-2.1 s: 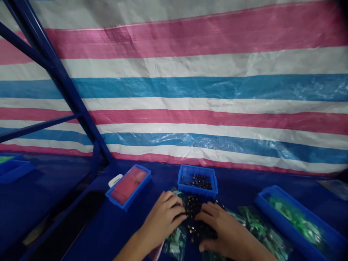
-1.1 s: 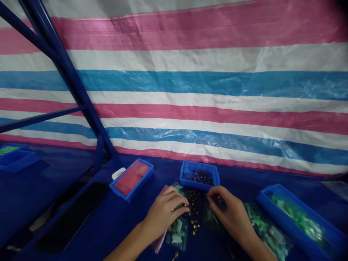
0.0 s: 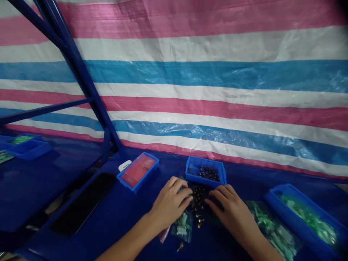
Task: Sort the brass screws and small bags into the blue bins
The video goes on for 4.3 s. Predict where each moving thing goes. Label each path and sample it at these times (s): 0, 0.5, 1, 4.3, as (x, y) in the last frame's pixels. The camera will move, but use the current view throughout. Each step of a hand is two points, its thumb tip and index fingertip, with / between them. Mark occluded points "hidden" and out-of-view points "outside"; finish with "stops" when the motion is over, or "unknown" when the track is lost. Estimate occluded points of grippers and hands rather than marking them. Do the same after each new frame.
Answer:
left hand: (191, 197)/(194, 194) (195, 202)/(197, 199) (198, 206)/(202, 201) unknown
right hand: (209, 199)/(208, 197) (205, 202)/(201, 198) (199, 203)/(196, 195) unknown

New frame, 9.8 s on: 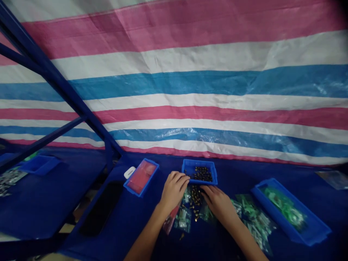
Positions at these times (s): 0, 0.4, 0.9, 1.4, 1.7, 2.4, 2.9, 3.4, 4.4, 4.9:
small clear bag of white parts: (186, 196) (186, 196) (186, 196) (186, 196) (186, 196) (186, 196) (186, 196) hidden hidden (180, 192)
left hand: (188, 182)/(191, 179) (187, 182)/(192, 177) (201, 196)/(199, 190) (200, 193)/(201, 191) (196, 189)/(196, 200) (180, 178)/(183, 186) (183, 179)/(184, 187) (200, 197)/(198, 191) (192, 189)/(191, 197) (178, 180)/(177, 180)
right hand: (204, 194)/(200, 190) (202, 195)/(200, 194) (205, 196)/(198, 191) (204, 195)/(200, 192) (203, 195)/(200, 194) (203, 196)/(197, 194) (205, 194)/(204, 197) (204, 192)/(203, 193) (207, 191)/(205, 196) (213, 186)/(207, 187)

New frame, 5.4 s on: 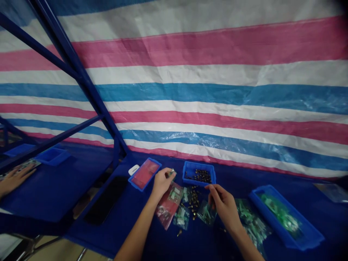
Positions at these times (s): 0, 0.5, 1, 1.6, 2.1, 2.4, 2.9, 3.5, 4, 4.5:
small clear bag of white parts: (170, 175) (198, 189) (196, 192) (244, 198) (229, 208) stops
small clear bag of green parts: (243, 208) (243, 208) (243, 208) (243, 208) (243, 208) (240, 204) (214, 187) (199, 196) (203, 200) (201, 193)
left hand: (176, 174)/(175, 173) (196, 189)/(191, 187) (199, 196)/(196, 195) (200, 194)/(203, 195) (196, 186)/(198, 192) (198, 188)/(199, 196) (199, 188)/(199, 191) (198, 189)/(196, 199) (199, 196)/(201, 197) (203, 197)/(197, 198)
right hand: (210, 187)/(205, 187) (200, 194)/(200, 201) (198, 196)/(202, 205) (246, 206)/(244, 216) (251, 215)/(249, 212) (243, 207)/(241, 200) (218, 185)/(219, 186) (200, 196)/(198, 203) (208, 196)/(205, 197) (206, 194)/(204, 195)

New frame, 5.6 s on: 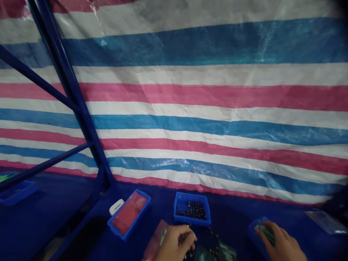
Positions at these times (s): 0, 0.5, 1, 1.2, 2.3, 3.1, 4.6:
left hand: (195, 232)/(197, 244) (194, 231)/(196, 244) (182, 221)/(180, 234) (178, 224)/(173, 233) (181, 232)/(176, 245) (191, 248)/(192, 244) (179, 230)/(182, 230)

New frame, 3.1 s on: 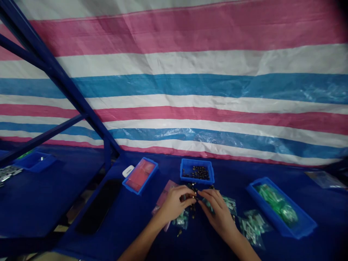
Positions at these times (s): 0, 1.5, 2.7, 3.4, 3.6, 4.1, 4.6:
left hand: (196, 200)/(197, 198) (185, 188)/(188, 187) (197, 204)/(194, 200) (185, 187)/(184, 194) (183, 185)/(182, 192) (199, 208)/(197, 205) (197, 205)/(195, 200)
right hand: (202, 203)/(198, 194) (200, 198)/(196, 198) (200, 202)/(195, 200) (205, 193)/(204, 190) (199, 202)/(199, 202) (199, 206)/(195, 205) (200, 204)/(195, 201)

